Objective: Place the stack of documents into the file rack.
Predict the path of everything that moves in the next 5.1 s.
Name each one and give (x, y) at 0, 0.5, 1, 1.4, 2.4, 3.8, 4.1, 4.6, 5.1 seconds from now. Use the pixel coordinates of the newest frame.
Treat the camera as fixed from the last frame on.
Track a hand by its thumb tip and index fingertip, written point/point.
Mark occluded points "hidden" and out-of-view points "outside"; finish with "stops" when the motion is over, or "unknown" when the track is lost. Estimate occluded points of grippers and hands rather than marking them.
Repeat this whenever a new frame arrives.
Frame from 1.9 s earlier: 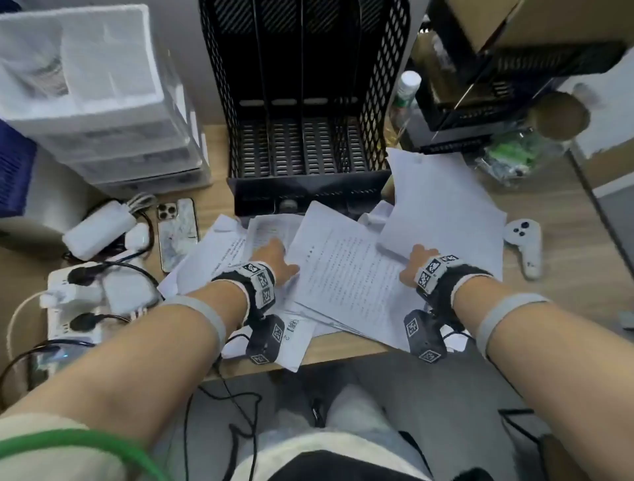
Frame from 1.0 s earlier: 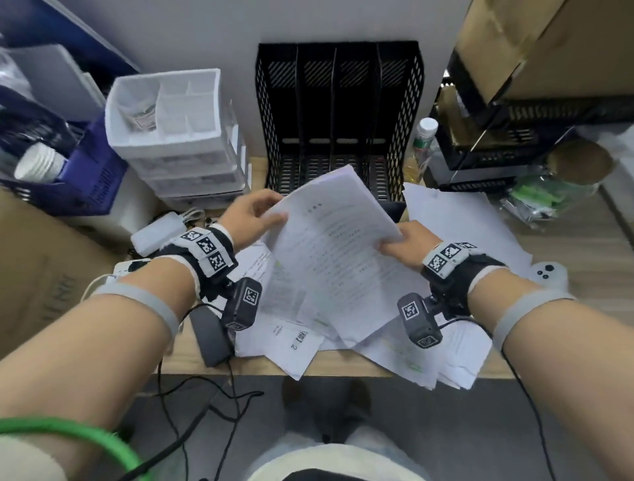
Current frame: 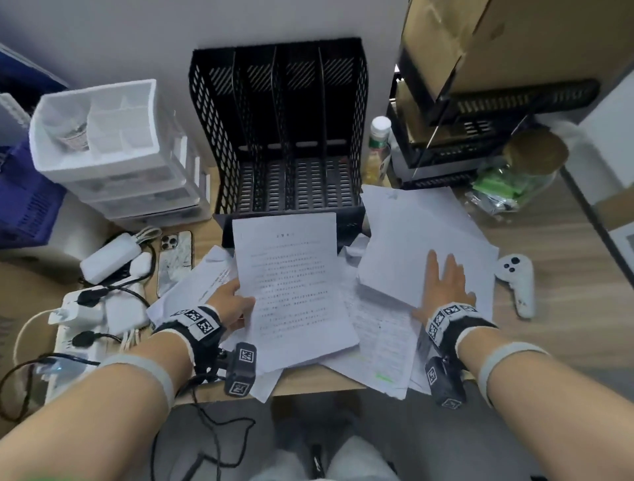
stack of printed table forms: (424, 243) (433, 203) (367, 244) (294, 256) (326, 225) (344, 160) (311, 155) (291, 159) (222, 134)
typed text document with small title: (292, 290) (301, 296) (291, 334) stops
left hand: (252, 306)/(261, 285) (322, 226)/(306, 219) (323, 241)/(327, 229) (258, 261)/(261, 245) (291, 239)/(295, 224) (280, 146)/(282, 132) (254, 169)/(252, 132) (233, 170)/(235, 137) (129, 125)/(174, 145)
right hand: (414, 313)/(433, 252) (460, 213)/(460, 203) (416, 265)/(407, 249) (390, 262)/(364, 228) (570, 256)/(549, 221) (387, 167)/(386, 160) (373, 152)/(390, 116) (378, 141)/(301, 103) (282, 130)/(258, 95)

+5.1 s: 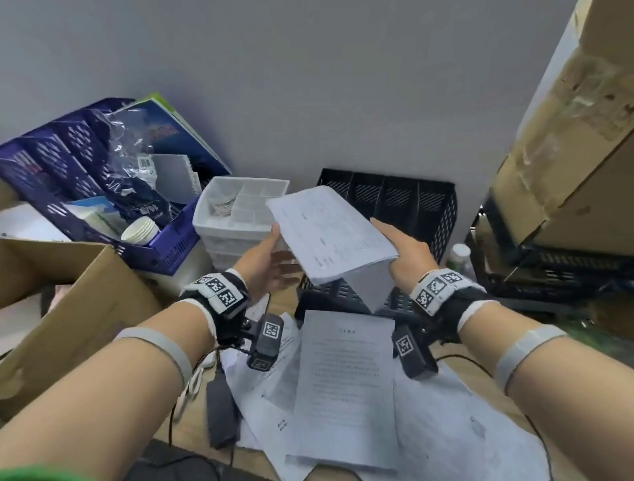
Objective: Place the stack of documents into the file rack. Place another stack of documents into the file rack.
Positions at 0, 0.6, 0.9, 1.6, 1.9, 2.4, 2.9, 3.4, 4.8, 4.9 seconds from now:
stack of printed table forms: (335, 238) (334, 217) (353, 208) (324, 217) (320, 230) (327, 243) stops
typed text document with small title: (347, 387) (347, 387) (347, 387) (347, 387) (347, 387) (337, 383) (379, 415) (415, 419) (337, 401) (337, 401)
stack of color-highlighted notes: (436, 436) (436, 436) (436, 436) (436, 436) (436, 436) (436, 436) (436, 436) (338, 388) (311, 373) (315, 359)
left hand: (280, 223)/(298, 237) (335, 299)/(335, 251) (318, 271)/(327, 240) (316, 261)/(319, 266) (311, 267)/(306, 281) (297, 368)/(291, 358) (292, 394)/(291, 367) (310, 378)/(302, 370) (260, 358)/(279, 348) (259, 354)/(273, 348)
right hand: (383, 248)/(371, 219) (335, 249)/(339, 223) (310, 229)/(320, 244) (314, 235)/(309, 222) (306, 245)/(312, 233) (378, 379)/(387, 378) (432, 405)/(435, 413) (455, 420)/(468, 402) (355, 320)/(364, 318) (343, 324)/(354, 324)

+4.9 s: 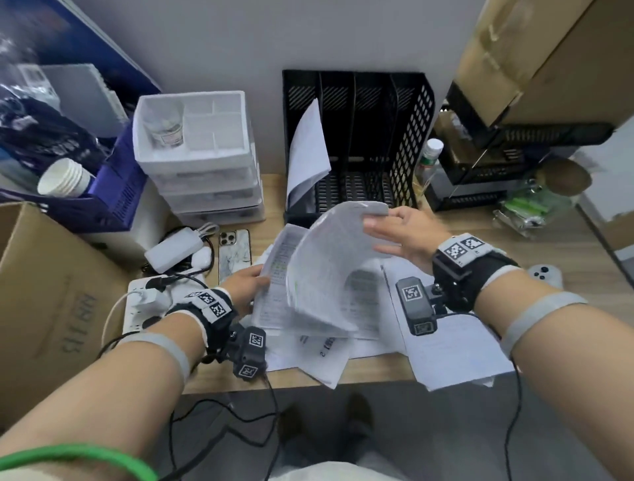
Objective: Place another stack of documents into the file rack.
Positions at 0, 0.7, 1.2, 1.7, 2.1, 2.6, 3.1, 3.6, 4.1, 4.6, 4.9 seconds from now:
typed text document with small title: (451, 335) (451, 335) (451, 335) (451, 335) (451, 335) (451, 335) (512, 308) (491, 255) (496, 266) hidden hidden
stack of color-highlighted notes: (327, 273) (339, 296) (331, 300) (336, 271) (427, 232) (540, 274) (576, 265) (570, 258) (571, 260) (477, 269) (476, 261)
document with mostly blank cover form: hidden hidden hidden hidden (505, 312) (505, 312) (505, 312) (505, 312) (505, 312) (476, 314) (467, 320)
left hand: (269, 284)/(282, 274) (272, 294)/(276, 290) (292, 303)/(286, 298) (278, 276)/(285, 269) (347, 249)/(346, 245) (416, 282)/(397, 255) (412, 268)/(406, 267) (379, 236)/(378, 244) (408, 270)/(395, 255) (393, 363)/(388, 304) (385, 339)/(407, 309)
right hand: (364, 225)/(374, 223) (407, 266)/(407, 271) (381, 270)/(374, 266) (380, 288)/(391, 276) (468, 257)/(473, 261) (582, 319)/(579, 325) (608, 310)/(603, 314) (600, 306)/(597, 316) (609, 312)/(607, 319) (515, 303)/(517, 302) (509, 301)/(517, 308)

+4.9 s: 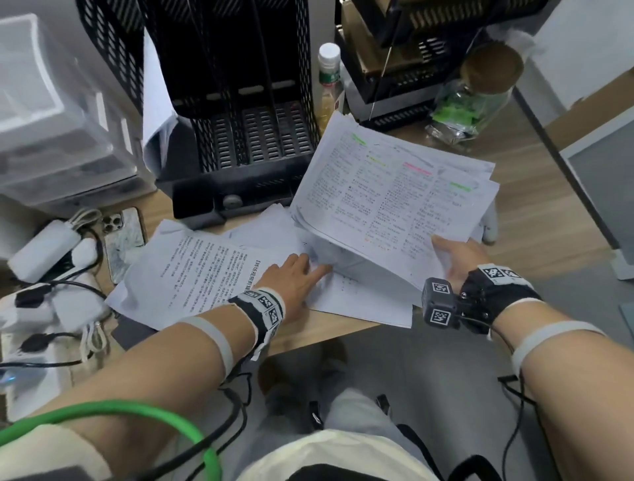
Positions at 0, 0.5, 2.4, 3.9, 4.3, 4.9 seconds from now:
typed text document with small title: hidden hidden hidden (441, 205) (441, 205) (400, 195)
stack of color-highlighted notes: (393, 196) (393, 176) (402, 189) (324, 244) (219, 223) (184, 202)
document with bold heading: (193, 278) (260, 282) (195, 294) (203, 322) stops
document with mostly blank cover form: (347, 288) (307, 301) (290, 354) (290, 354) (290, 354) (306, 256)
left hand: (303, 303)/(325, 265) (252, 218)/(265, 206) (121, 292)/(73, 261) (268, 249)/(270, 241) (166, 248)/(170, 247) (88, 226)/(135, 239)
right hand: (428, 236)/(442, 240) (425, 226)/(432, 228) (426, 229)/(438, 237) (381, 241)/(383, 234) (342, 294)/(351, 296) (375, 272)/(375, 291)

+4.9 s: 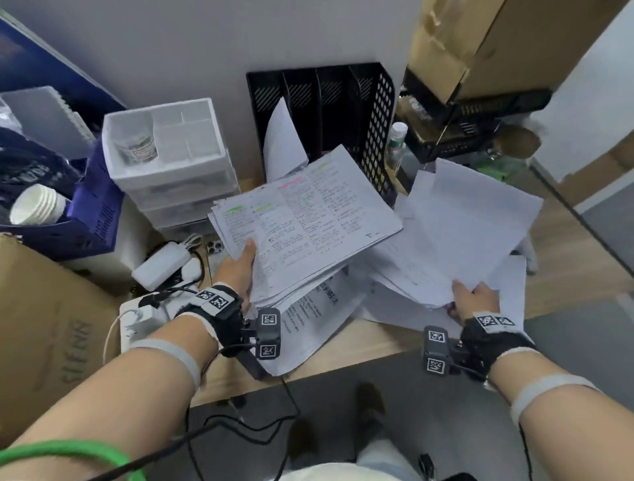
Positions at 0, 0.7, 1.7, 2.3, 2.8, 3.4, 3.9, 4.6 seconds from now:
typed text document with small title: (474, 220) (455, 249) stops
stack of color-highlighted notes: (305, 223) (338, 245) (399, 184) (400, 187) (421, 170) (380, 115) (334, 116) (313, 91)
document with mostly blank cover form: (406, 263) (367, 292) stops
left hand: (248, 233)/(253, 254) (289, 253)/(290, 249) (304, 210)/(297, 207) (326, 174)/(348, 182) (376, 188)/(378, 191) (331, 215)/(324, 179) (320, 180)/(298, 150) (329, 169)/(300, 136)
right hand: (456, 281)/(458, 296) (407, 253)/(423, 238) (463, 223)/(454, 214) (452, 192)/(448, 171) (456, 143)/(431, 172) (385, 111)/(381, 107) (344, 104)/(340, 105) (309, 111)/(311, 114)

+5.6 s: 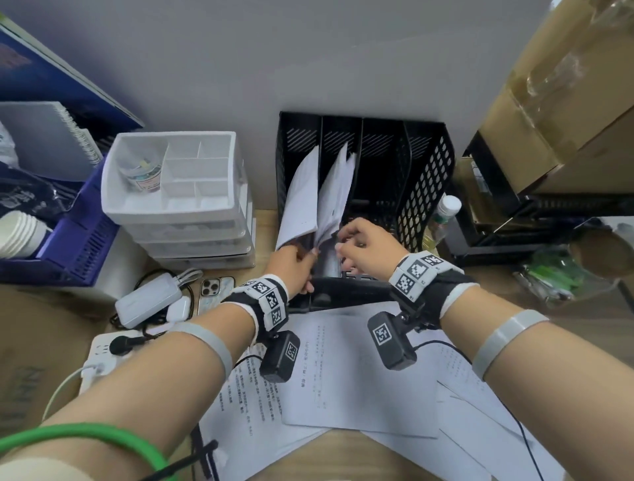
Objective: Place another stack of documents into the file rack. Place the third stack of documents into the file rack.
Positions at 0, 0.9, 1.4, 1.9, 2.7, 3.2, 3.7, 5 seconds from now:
typed text document with small title: (475, 382) (475, 382) (475, 382) (475, 382) (475, 382) (475, 382) (475, 382) (509, 361)
stack of color-highlighted notes: (335, 198) (343, 208) stops
document with mostly blank cover form: (359, 375) (367, 369) (356, 354) (337, 318) (334, 300) (349, 353) (329, 352) (418, 386)
left hand: (318, 248)/(311, 265) (311, 393)/(299, 383) (301, 340)/(309, 339) (289, 255)/(282, 268) (284, 298)/(289, 286) (324, 342)/(331, 333) (312, 340)/(314, 332) (398, 385)/(396, 375)
right hand: (336, 245)/(337, 238) (440, 365)/(440, 367) (430, 346)/(457, 313) (367, 337)/(366, 315) (380, 326)/(380, 306) (459, 415)/(467, 389) (477, 423)/(483, 372) (495, 419)/(509, 406)

